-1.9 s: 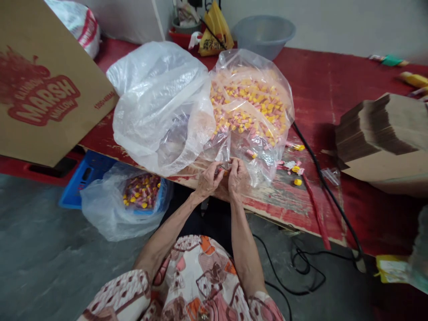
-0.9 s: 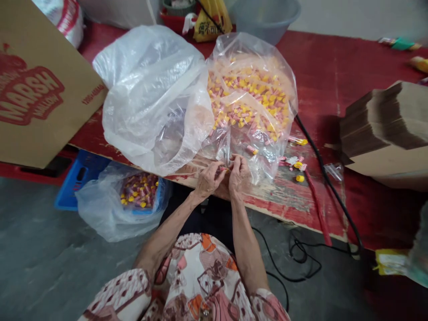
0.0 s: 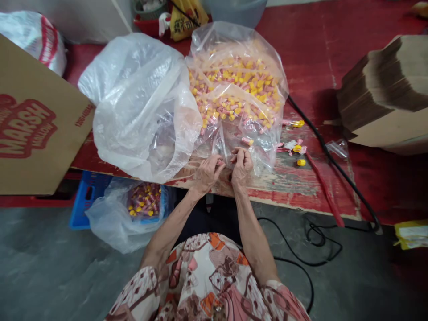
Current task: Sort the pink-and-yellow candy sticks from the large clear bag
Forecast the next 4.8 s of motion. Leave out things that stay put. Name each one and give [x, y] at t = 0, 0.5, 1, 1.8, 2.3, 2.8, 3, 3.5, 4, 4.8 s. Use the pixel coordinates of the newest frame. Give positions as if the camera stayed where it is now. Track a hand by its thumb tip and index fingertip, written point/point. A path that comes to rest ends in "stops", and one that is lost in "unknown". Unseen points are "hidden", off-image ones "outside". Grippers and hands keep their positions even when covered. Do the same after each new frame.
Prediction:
right hand: [241, 149]/[233, 151] [240, 150]/[231, 152] [237, 150]/[229, 152] stops

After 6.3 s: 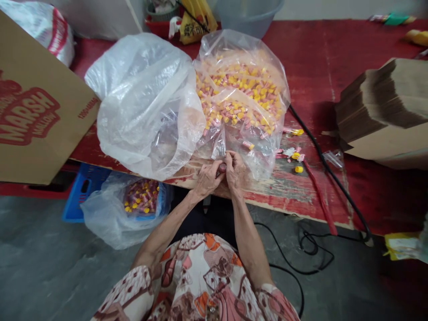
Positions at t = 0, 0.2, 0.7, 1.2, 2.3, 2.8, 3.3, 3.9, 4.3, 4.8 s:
pink-and-yellow candy stick in clear wrapper: [222, 168] [222, 169] [221, 169] [222, 169] [232, 169] [229, 168] [227, 168] stops
left hand: [223, 172]/[224, 166] [222, 172]/[224, 166] [222, 172]/[224, 163] [223, 173]/[224, 163] [217, 161]/[219, 160] [216, 168]/[219, 165] [222, 172]/[222, 158] [226, 172]/[227, 167] [223, 171]/[224, 166] [223, 171]/[224, 168]
right hand: [229, 154]/[224, 154] [229, 154]/[223, 153] [230, 154]/[224, 153] [230, 154]/[224, 153] [242, 152]/[232, 153] unknown

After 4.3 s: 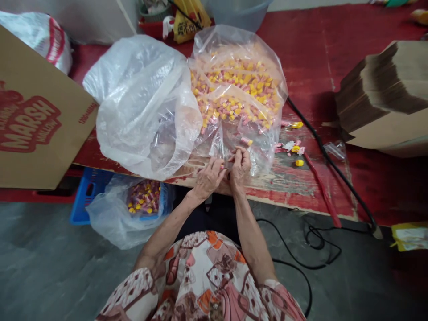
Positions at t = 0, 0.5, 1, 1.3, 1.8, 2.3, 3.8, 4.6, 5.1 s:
pink-and-yellow candy stick in clear wrapper: [224, 166] [224, 166] [222, 165] [222, 166] [221, 166] [220, 167] [215, 169] stops
right hand: [239, 151]/[234, 150] [237, 151]/[231, 150] [236, 151]/[230, 150] [235, 151]/[230, 150] [233, 152]/[228, 150] [232, 152]/[226, 150] stops

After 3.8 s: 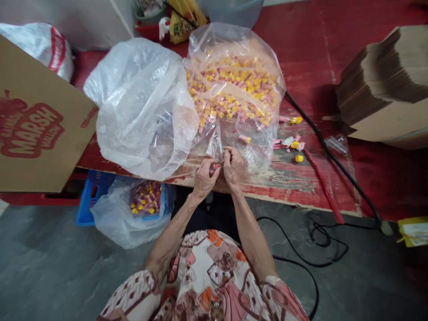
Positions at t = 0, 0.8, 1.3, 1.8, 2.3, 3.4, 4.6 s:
pink-and-yellow candy stick in clear wrapper: [214, 168] [213, 168] [214, 169] [215, 163] [220, 161] [222, 155] [221, 157]
left hand: [217, 166]/[216, 164] [217, 166]/[216, 164] [218, 167]/[216, 165] [220, 163]/[219, 159] [217, 161]/[218, 159] [220, 155]/[224, 150] [213, 156]/[222, 153]
right hand: [228, 151]/[222, 149] [227, 151]/[221, 149] [228, 151]/[222, 149] [231, 150]/[226, 147] [230, 151]/[226, 148] [225, 165]/[228, 150] [230, 160]/[223, 154]

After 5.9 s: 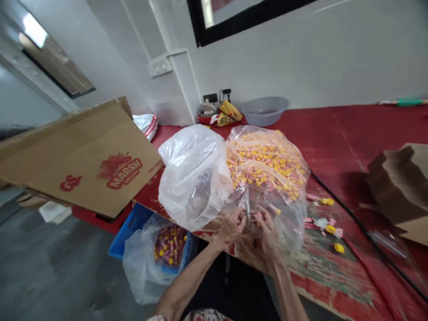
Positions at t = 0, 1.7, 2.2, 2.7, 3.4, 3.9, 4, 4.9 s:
pink-and-yellow candy stick: [275, 210] [275, 210] [275, 210] [275, 210] [273, 208] [256, 214] stops
left hand: [241, 217]/[246, 212] [224, 226]/[230, 223] [193, 230]/[195, 219] [240, 219]/[245, 220] [240, 208]/[239, 206] [240, 219]/[245, 214] [241, 223]/[246, 218] [194, 199]/[192, 192]
right hand: [254, 214]/[254, 210] [195, 227]/[198, 219] unknown

